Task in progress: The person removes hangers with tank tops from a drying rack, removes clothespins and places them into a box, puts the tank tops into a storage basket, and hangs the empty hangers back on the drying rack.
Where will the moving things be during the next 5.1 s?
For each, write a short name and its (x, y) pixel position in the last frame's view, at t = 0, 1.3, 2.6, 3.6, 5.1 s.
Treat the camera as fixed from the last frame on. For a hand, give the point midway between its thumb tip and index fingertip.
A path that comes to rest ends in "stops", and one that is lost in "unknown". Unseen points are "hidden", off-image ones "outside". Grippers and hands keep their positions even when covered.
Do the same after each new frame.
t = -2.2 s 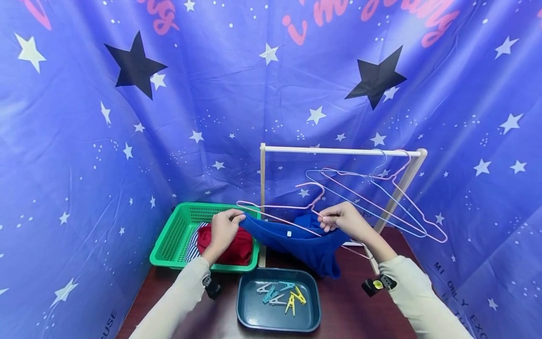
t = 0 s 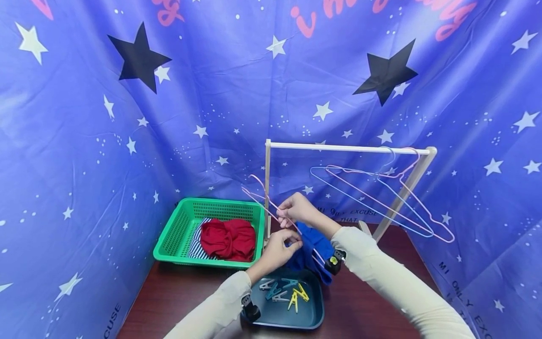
blue tank top: (312, 250) (313, 244) (292, 227) (286, 198) (210, 148)
pink wire hanger: (279, 217) (294, 187) (332, 225) (333, 227) (329, 230)
left hand: (309, 244) (297, 242) (281, 200) (282, 149) (194, 59)
right hand: (284, 215) (317, 191) (351, 227) (352, 231) (349, 235)

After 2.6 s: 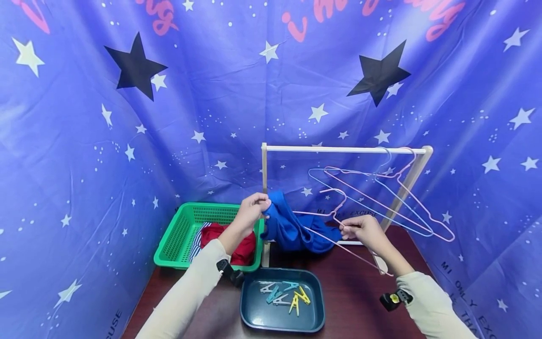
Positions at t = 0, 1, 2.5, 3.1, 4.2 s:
blue tank top: (290, 229) (282, 200) (206, 152) (187, 148) (203, 184)
left hand: (278, 202) (277, 152) (187, 65) (155, 65) (189, 123)
right hand: (349, 228) (350, 232) (347, 236) stops

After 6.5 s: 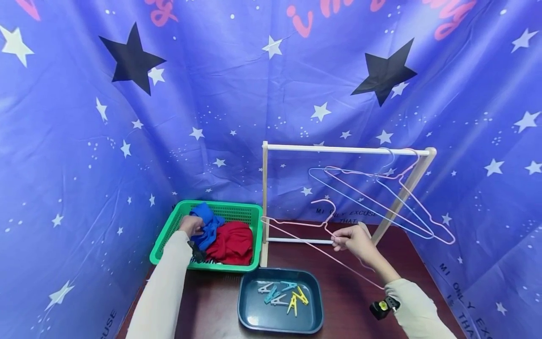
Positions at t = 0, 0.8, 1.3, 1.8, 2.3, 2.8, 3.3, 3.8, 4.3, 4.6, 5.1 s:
blue tank top: (207, 224) (208, 227) (209, 229) (198, 233) stops
pink wire hanger: (321, 235) (321, 236) (321, 236) (342, 208) (368, 185) (370, 182) (370, 182) (368, 185) (362, 187) stops
right hand: (341, 240) (339, 242) (342, 238) (364, 210) (388, 185) (389, 181) (389, 181) (386, 184) (380, 187) stops

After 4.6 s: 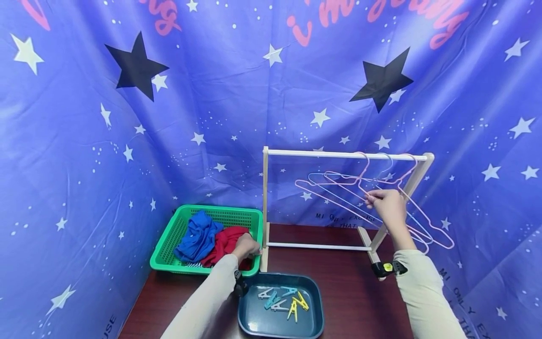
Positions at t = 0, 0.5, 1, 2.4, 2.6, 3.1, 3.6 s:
pink wire hanger: (357, 194) (359, 192) (367, 192) stops
right hand: (376, 194) (377, 195) (384, 196) stops

